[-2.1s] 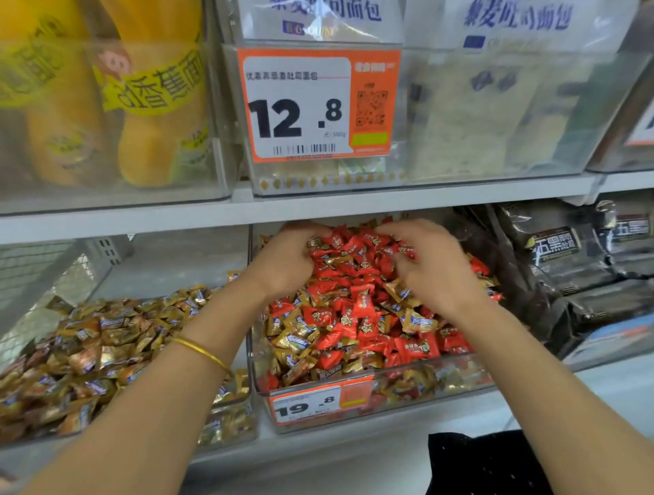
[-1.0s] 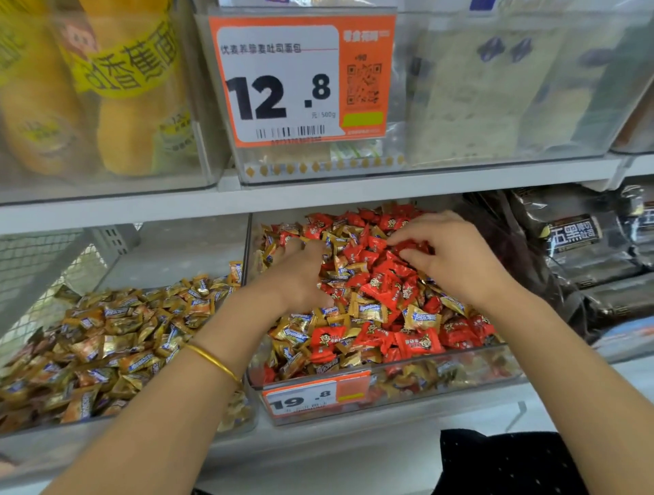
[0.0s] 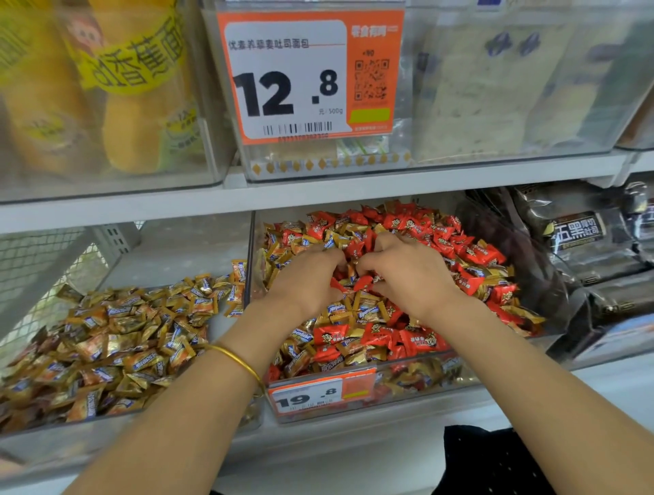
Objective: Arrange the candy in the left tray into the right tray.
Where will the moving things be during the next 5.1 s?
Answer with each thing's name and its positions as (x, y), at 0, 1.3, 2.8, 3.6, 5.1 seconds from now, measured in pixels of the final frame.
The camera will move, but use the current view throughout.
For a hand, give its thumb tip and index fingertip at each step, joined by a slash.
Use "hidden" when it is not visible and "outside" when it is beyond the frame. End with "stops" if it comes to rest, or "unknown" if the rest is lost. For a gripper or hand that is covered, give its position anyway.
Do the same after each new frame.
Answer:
handful of gold-wrapped candies: hidden hidden hidden (346, 295) (276, 266)
handful of gold-wrapped candies: hidden hidden (383, 268) (365, 254) (325, 251)
left hand: (343, 291)/(344, 263) (333, 255)/(340, 241) (340, 312)/(348, 295) (340, 276)/(341, 279) (278, 264)/(295, 250)
right hand: (370, 277)/(352, 260) (361, 271)/(357, 263) (364, 276)/(369, 275) (354, 259)/(367, 262) (317, 265)/(313, 240)

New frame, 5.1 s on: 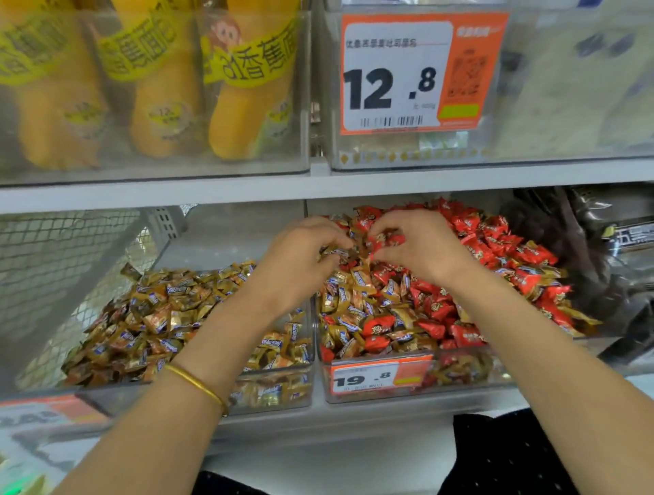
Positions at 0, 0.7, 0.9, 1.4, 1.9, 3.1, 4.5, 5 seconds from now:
handful of gold-wrapped candies: (335, 253) (376, 287) (383, 298) (372, 273) (319, 228) (240, 309) hidden hidden
handful of gold-wrapped candies: (378, 243) (382, 273) (383, 282) (386, 303) (369, 307) (274, 297) hidden hidden
handful of gold-wrapped candies: hidden hidden hidden hidden hidden hidden (398, 253) (423, 255)
left hand: (337, 252)/(354, 239) (375, 307)/(373, 268) (373, 311)/(383, 283) (380, 276)/(386, 264) (333, 228)/(339, 208) (234, 270)/(250, 237) (345, 239)/(369, 232) (374, 324)/(379, 256)
right hand: (371, 255)/(366, 232) (401, 279)/(388, 269) (403, 271)/(394, 271) (380, 327)/(364, 292) (377, 321)/(352, 302) (275, 264)/(248, 240) (393, 267)/(388, 253) (412, 262)/(411, 256)

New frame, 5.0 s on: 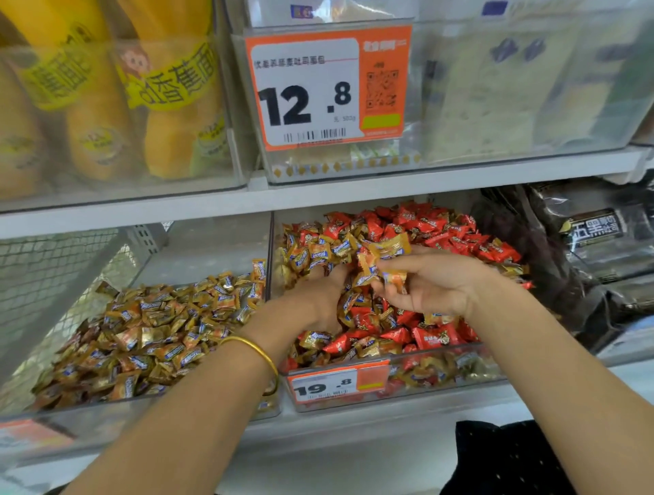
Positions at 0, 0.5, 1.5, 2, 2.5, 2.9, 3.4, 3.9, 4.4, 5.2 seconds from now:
handful of gold-wrapped candies: (382, 260) (399, 266) (219, 312) hidden hidden hidden hidden hidden hidden hidden
gold-wrapped candy: hidden hidden hidden hidden hidden (317, 265) (312, 261) (310, 260) (298, 251) (251, 260)
handful of gold-wrapped candies: hidden hidden hidden hidden (366, 262) (340, 251) (341, 254) (341, 257) (332, 259) (310, 263)
left hand: (342, 330)/(348, 262) (340, 297)/(341, 271) (194, 281)/(197, 249) (318, 271)/(331, 267) (321, 281)/(325, 281) (310, 261)/(314, 261) (305, 256)/(309, 255) (305, 255)/(306, 251) (289, 248)/(289, 244) (240, 261)/(234, 260)
right hand: (371, 268)/(372, 262) (383, 237)/(382, 251) (215, 252)/(216, 242) (357, 280)/(338, 274) (349, 270)/(362, 264) (334, 278)/(329, 276) (333, 307)/(328, 296) (330, 263)/(328, 263) (307, 317)/(308, 312) (297, 249)/(290, 244)

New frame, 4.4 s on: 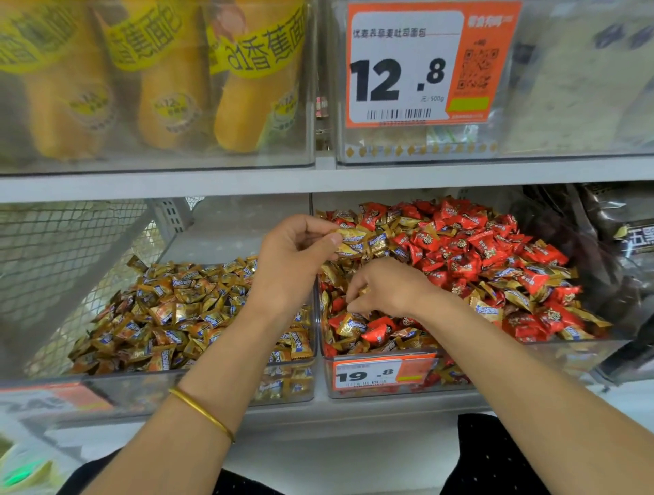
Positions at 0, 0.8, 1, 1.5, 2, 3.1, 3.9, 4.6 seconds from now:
gold-wrapped candy: (349, 237) (301, 242) (257, 256) hidden hidden hidden hidden hidden
handful of gold-wrapped candies: (378, 248) (366, 249) (290, 235) hidden hidden hidden hidden hidden
handful of gold-wrapped candies: hidden hidden hidden hidden hidden (426, 255) (477, 304) (518, 269)
handful of gold-wrapped candies: hidden hidden hidden hidden hidden hidden (415, 282) (431, 268)
left hand: (339, 233)/(342, 229) (289, 242)/(285, 241) (244, 257)/(244, 252) (358, 271)/(379, 263) (347, 321)/(351, 319) (368, 304)/(380, 282) (421, 282)/(437, 263) (434, 268)/(425, 242)
right hand: (342, 305)/(343, 301) (355, 234)/(346, 229) (261, 250)/(262, 241) (400, 272)/(382, 277) (396, 306)/(376, 289) (405, 256)/(406, 253) (471, 310)/(463, 295) (516, 248)/(526, 257)

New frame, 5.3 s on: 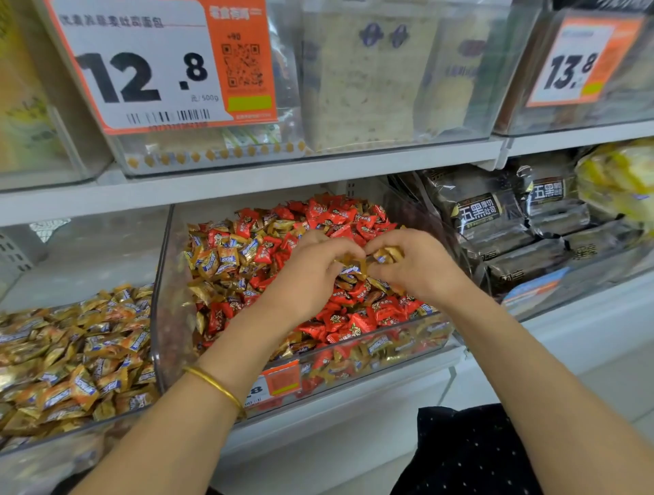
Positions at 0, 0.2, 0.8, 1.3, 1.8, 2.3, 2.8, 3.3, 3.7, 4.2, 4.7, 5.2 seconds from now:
handful of gold-wrapped candies: (386, 256) (378, 265) (371, 253) (217, 256) hidden hidden hidden hidden hidden hidden hidden hidden
handful of gold-wrapped candies: (348, 272) (348, 273) (337, 266) (158, 270) hidden hidden hidden hidden hidden hidden hidden hidden
handful of gold-wrapped candies: hidden hidden hidden hidden hidden hidden hidden (390, 266) (396, 256) (364, 261) (377, 251) (378, 250)
left hand: (340, 259)/(367, 248) (347, 282)/(362, 257) (340, 259)/(343, 241) (152, 260)/(158, 245) (53, 312)/(70, 265) (278, 270)/(299, 252) (347, 288)/(349, 251) (363, 284)/(372, 268) (371, 277)/(368, 273) (338, 245)/(365, 222) (353, 263)/(353, 247) (339, 243)/(339, 239)
right hand: (365, 267)/(360, 252) (365, 279)/(358, 254) (350, 254)/(344, 244) (191, 243)/(186, 239) (81, 289)/(64, 269) (381, 240)/(349, 240) (367, 287)/(351, 265) (394, 275)/(389, 256) (402, 238)/(396, 238) (353, 280)/(349, 239) (368, 256)/(359, 242) (379, 237)/(373, 225)

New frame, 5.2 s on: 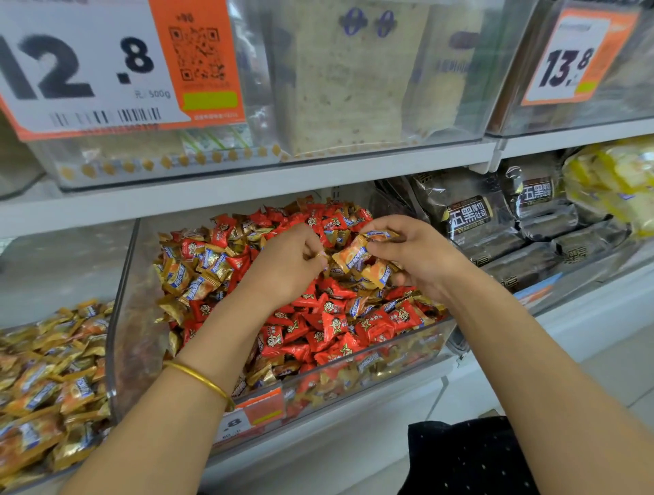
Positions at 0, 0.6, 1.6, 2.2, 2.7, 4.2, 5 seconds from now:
handful of gold-wrapped candies: (366, 258) (374, 272) (362, 271) (380, 246) (381, 251) (121, 314) hidden
handful of gold-wrapped candies: hidden hidden (338, 268) (351, 279) (353, 289) (18, 361) hidden
left hand: (324, 252)/(324, 248) (364, 275)/(356, 254) (341, 266)/(337, 260) (356, 276)/(378, 264) (372, 307)/(363, 286) (28, 357)/(29, 351) (88, 289)/(98, 257)
right hand: (367, 244)/(359, 232) (376, 255)/(350, 248) (350, 280)/(361, 252) (373, 251)/(373, 231) (373, 252)/(375, 234) (90, 311)/(84, 295) (241, 255)/(204, 261)

